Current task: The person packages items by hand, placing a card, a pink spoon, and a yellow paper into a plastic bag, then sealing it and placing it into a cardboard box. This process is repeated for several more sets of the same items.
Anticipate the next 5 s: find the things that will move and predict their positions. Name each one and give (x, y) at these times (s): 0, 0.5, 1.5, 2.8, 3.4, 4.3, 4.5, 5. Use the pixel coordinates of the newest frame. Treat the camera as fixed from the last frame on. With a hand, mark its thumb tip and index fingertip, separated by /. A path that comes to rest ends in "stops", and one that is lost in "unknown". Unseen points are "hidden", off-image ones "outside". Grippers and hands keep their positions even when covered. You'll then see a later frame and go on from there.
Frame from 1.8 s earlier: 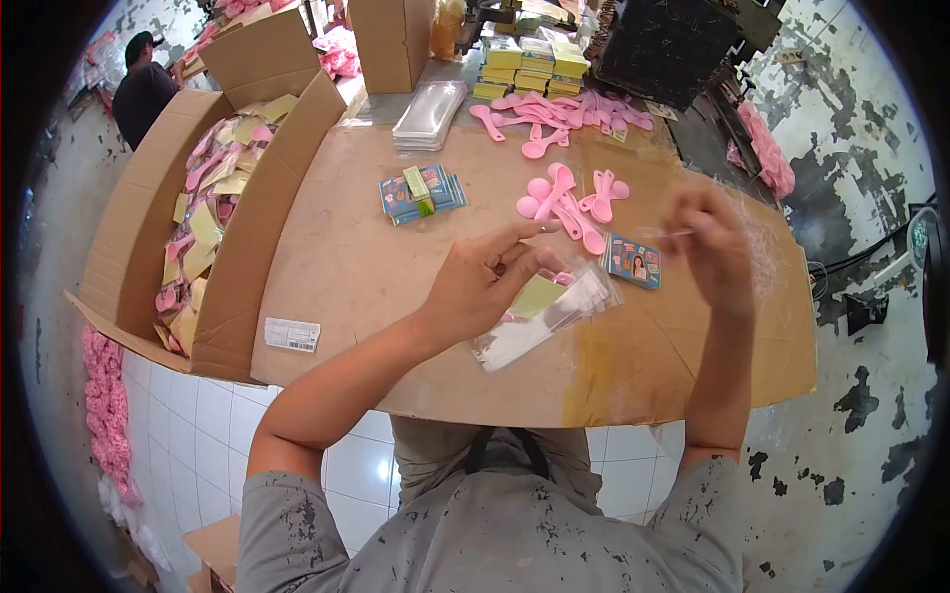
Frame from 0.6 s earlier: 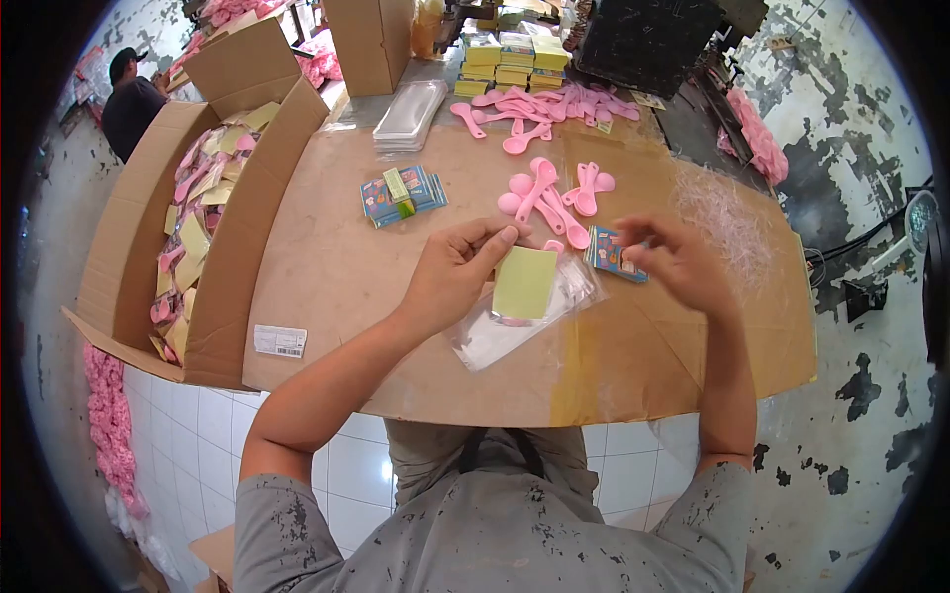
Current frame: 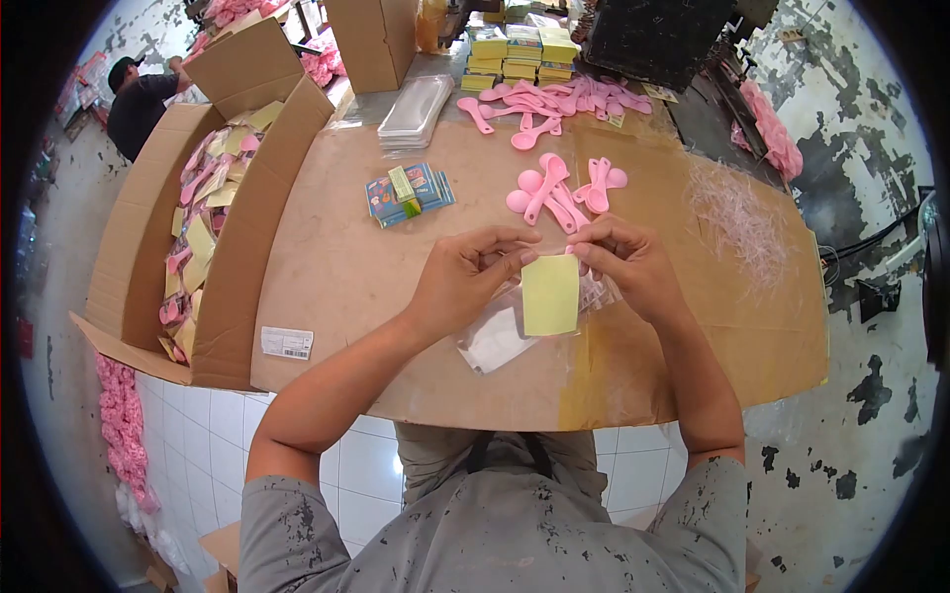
clear bag packed with card and pink spoon: (549, 294) (547, 297) (545, 269) hidden hidden hidden hidden hidden
clear plastic bag: hidden hidden hidden (536, 295) (516, 303) (527, 300) (521, 300) (521, 287)
blue picture card with yellow back: hidden hidden hidden (640, 235) (575, 295) (595, 242) (580, 273) (560, 253)
left hand: (526, 255)/(534, 244) (523, 266)/(533, 250) (521, 231)/(527, 217) (519, 267)/(522, 257) (508, 247)/(505, 245) (529, 262)/(526, 216) (536, 278)/(537, 229) (533, 276)/(535, 228)
right hand: (580, 252)/(571, 245) (585, 260)/(575, 252) (575, 274)/(566, 246) (647, 242)/(646, 231) (584, 305)/(576, 288) (612, 243)/(608, 213) (595, 265)/(587, 235) (577, 255)/(586, 228)

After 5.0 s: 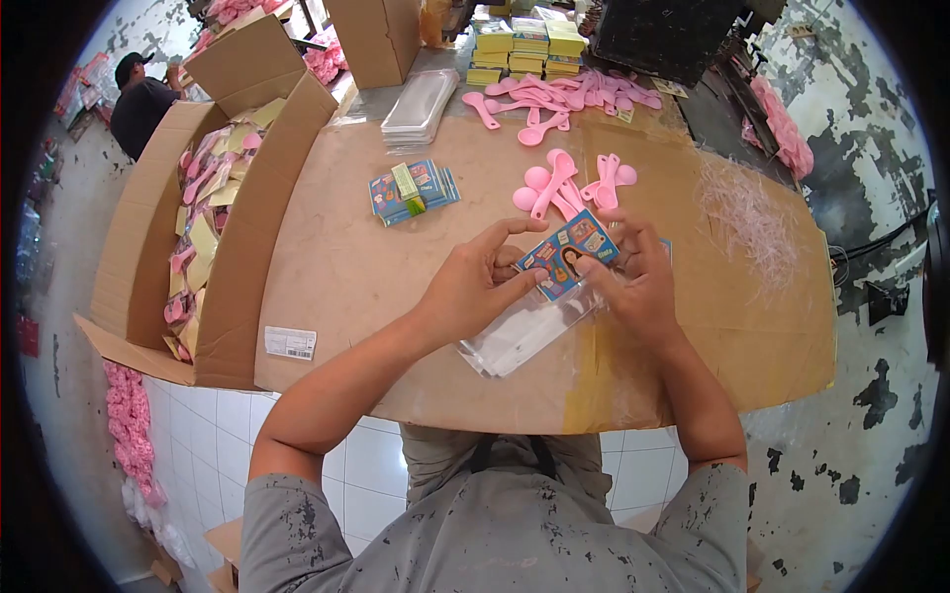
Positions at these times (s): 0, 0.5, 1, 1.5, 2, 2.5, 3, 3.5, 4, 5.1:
clear plastic bag: (527, 289) (528, 302) (522, 288) (525, 313) (522, 305) (523, 315) (526, 316) (545, 270) (543, 302) (534, 305)
blue picture card with yellow back: (567, 255) (528, 300) (522, 284) (525, 315) (520, 306) (522, 317) (520, 324) (532, 317) (545, 309) (534, 311)
pink plastic spoon: (607, 182) (607, 182) (593, 233) (587, 265) (595, 271) (584, 279) (543, 308) (569, 272) hidden hidden
left hand: (539, 278)/(542, 228) (541, 277)/(550, 246) (535, 258)/(543, 226) (546, 282)/(557, 263) (542, 271)/(555, 248) (546, 286)/(557, 261) (546, 291)/(560, 247) (531, 293)/(560, 239) (531, 259)/(551, 227) (533, 259)/(542, 223)
right hand: (585, 257)/(595, 228) (623, 193)/(613, 173) (615, 235)/(601, 222) (609, 252)/(588, 242) (599, 266)/(597, 257) (587, 275)/(580, 258) (590, 257)/(555, 212) (581, 238)/(585, 225) (569, 216)/(568, 190) (787, 244)/(786, 211)

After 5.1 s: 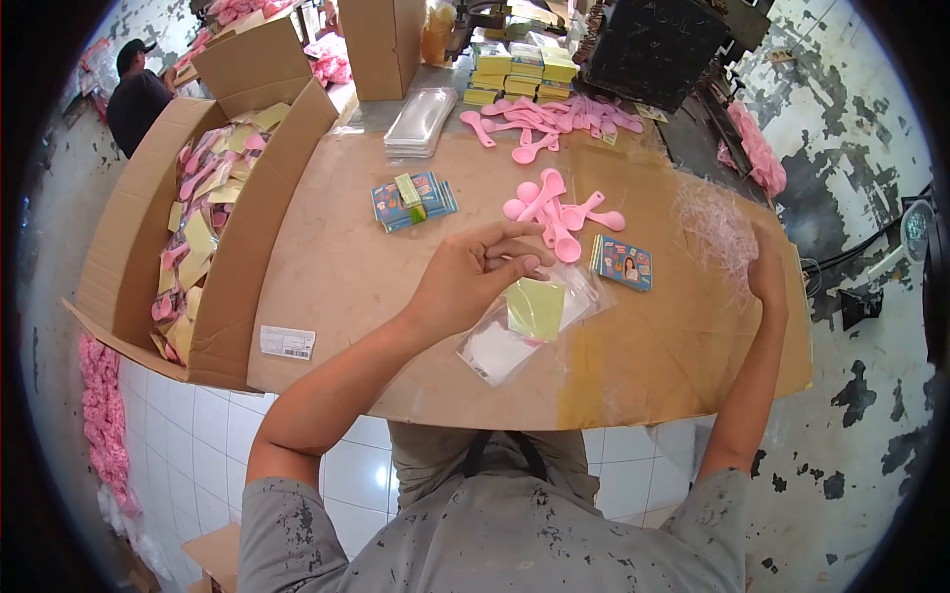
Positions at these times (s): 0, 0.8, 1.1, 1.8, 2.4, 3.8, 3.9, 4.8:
clear plastic bag: (534, 302) (550, 282) (547, 288) (551, 293) (547, 285) hidden hidden hidden
blue picture card with yellow back: (534, 308) (550, 285) (547, 291) (551, 295) (547, 283) hidden hidden hidden
left hand: (535, 260)/(542, 230) (533, 252)/(542, 233) (536, 253)/(549, 239) (531, 260)/(544, 248) (531, 258)/(542, 240) (536, 290)/(528, 251) (536, 293)/(527, 256) (531, 280)/(525, 263)
right hand: (759, 254)/(758, 224) (568, 261)/(563, 239) (572, 261)/(569, 250) (581, 257)/(573, 247) (574, 268)/(566, 234) (749, 215)/(747, 204) (765, 229)/(765, 218) (652, 259)/(653, 242)

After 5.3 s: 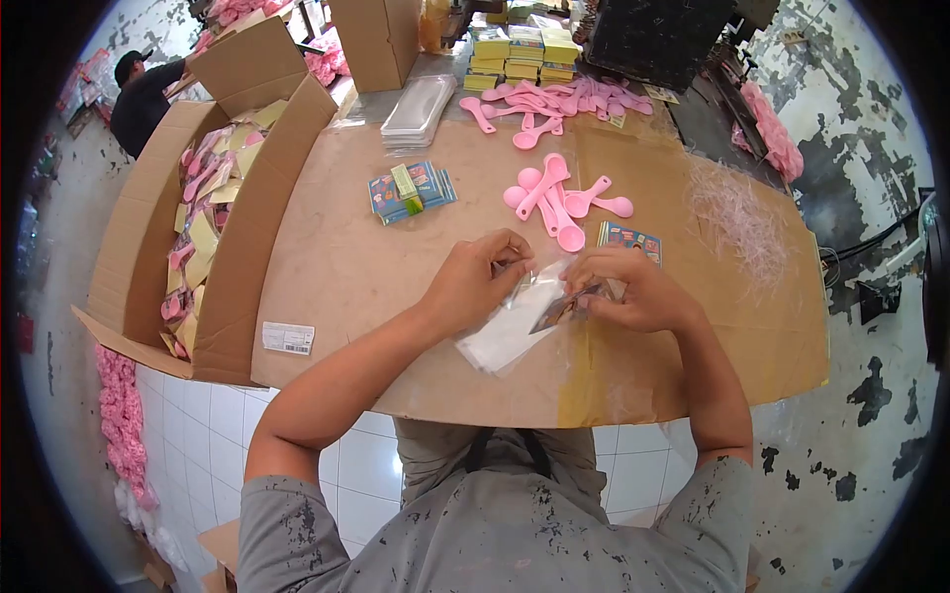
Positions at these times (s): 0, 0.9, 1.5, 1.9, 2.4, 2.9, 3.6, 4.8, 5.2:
clear plastic bag: (520, 308) (520, 302) (523, 298) (514, 286) (520, 303) (515, 323) (533, 300) (528, 295) (528, 288)
blue picture card with yellow back: (564, 308) (577, 266) (521, 297) (511, 283) (515, 303) (510, 339) (531, 304) (526, 299) (527, 292)
pink plastic spoon: (588, 194) (588, 194) (588, 194) (596, 201) (575, 259) (509, 323) (512, 336) (513, 331) (518, 326)
left hand: (529, 269)/(526, 256) (537, 274)/(538, 233) (538, 273)/(546, 236) (530, 260)/(536, 226) (537, 272)/(544, 256) (540, 291)/(563, 270) (535, 265)/(547, 235) (530, 258)/(539, 226) (523, 245)/(535, 235)
right hand: (591, 301)/(578, 287) (597, 255)/(587, 230) (592, 214)/(582, 199) (599, 208)/(593, 194) (585, 257)/(571, 244) (582, 264)/(539, 222) (572, 228)/(572, 211) (780, 246)/(779, 220) (747, 215)/(752, 194)

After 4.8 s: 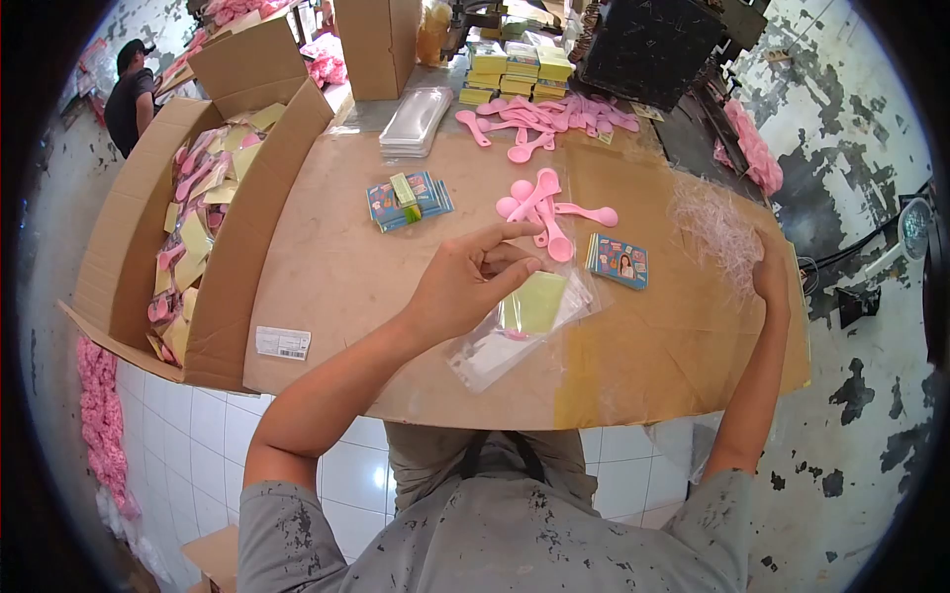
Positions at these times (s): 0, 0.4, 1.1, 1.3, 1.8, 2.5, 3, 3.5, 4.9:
clear plastic bag: (530, 299) (529, 293) (528, 300) (537, 294) (544, 287) (544, 291) (544, 284) (493, 188) hidden
blue picture card with yellow back: (531, 302) (530, 296) (528, 300) (537, 294) (544, 287) (544, 291) (544, 281) (491, 182) hidden
pink plastic spoon: (515, 334) (519, 330) (517, 331) (521, 330) (534, 326) (536, 332) (536, 325) (517, 241) hidden
blue picture card with yellow back: (620, 261) (620, 261) (620, 261) hidden hidden hidden hidden (620, 264) (557, 314)
left hand: (532, 265)/(539, 235) (525, 253)/(535, 243) (484, 212)/(504, 213) (519, 227)/(535, 217) (532, 259)/(545, 239) (529, 263)/(543, 249) (526, 256)/(539, 239) (472, 207)/(475, 184) (528, 283)/(524, 275)
right hand: (760, 256)/(759, 231) (729, 226)/(734, 207) (547, 295)/(544, 259) (558, 288)/(555, 255) (577, 263)/(568, 249) (575, 263)/(566, 250) (566, 272)/(558, 246) (612, 240)/(603, 221) (579, 301)/(578, 291)

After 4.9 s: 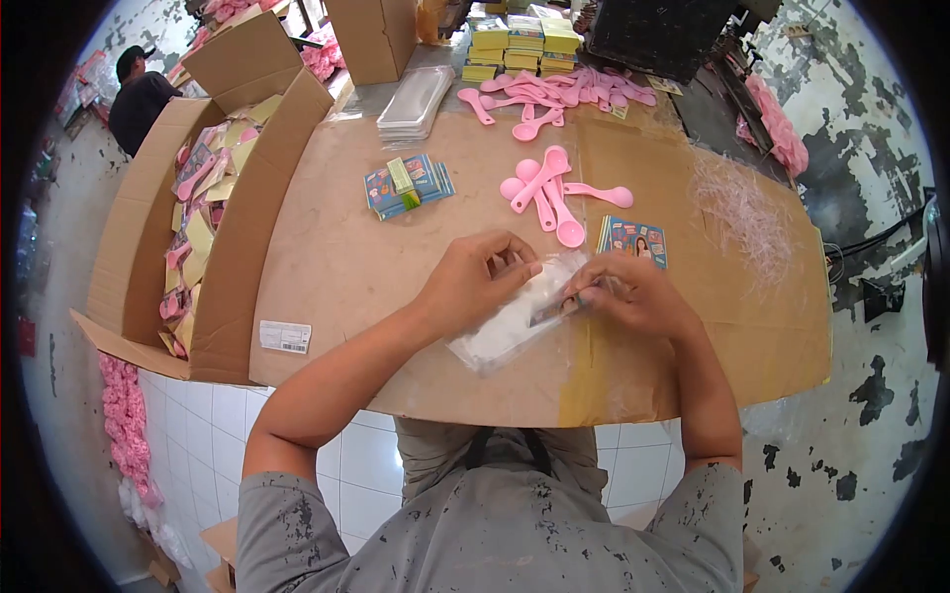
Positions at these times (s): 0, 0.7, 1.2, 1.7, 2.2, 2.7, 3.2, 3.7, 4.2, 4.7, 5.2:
clear plastic bag: (517, 304) (519, 303) (535, 291) (519, 297) (519, 293) (488, 337) (476, 333) (524, 285) (543, 306) (509, 320) (520, 305)
blue picture card with yellow back: (561, 307) (592, 265) (548, 275) (520, 295) (524, 289) (477, 348) (480, 336) (541, 272) (551, 315) (519, 324) (523, 309)
pink plastic spoon: (600, 193) (600, 193) (600, 193) (586, 186) (585, 213) (480, 361) (485, 350) (534, 305) (511, 331) (492, 353) (503, 339)
left hand: (531, 273)/(527, 263) (540, 277)/(540, 233) (541, 273)/(543, 226) (537, 266)/(544, 234) (538, 263)/(549, 240) (540, 269)/(556, 257) (525, 251)/(547, 231) (537, 291)/(558, 237) (535, 277)/(556, 251) (525, 270)/(530, 222) (522, 252)/(530, 219)
right hand: (587, 292)/(586, 281) (613, 248)/(612, 230) (584, 270)/(578, 252) (588, 190)/(580, 172) (605, 190)/(609, 150) (567, 269)/(543, 246) (545, 302)/(520, 297) (595, 231)/(587, 215) (569, 230)/(559, 209) (542, 248)/(534, 215) (793, 223)/(789, 211)

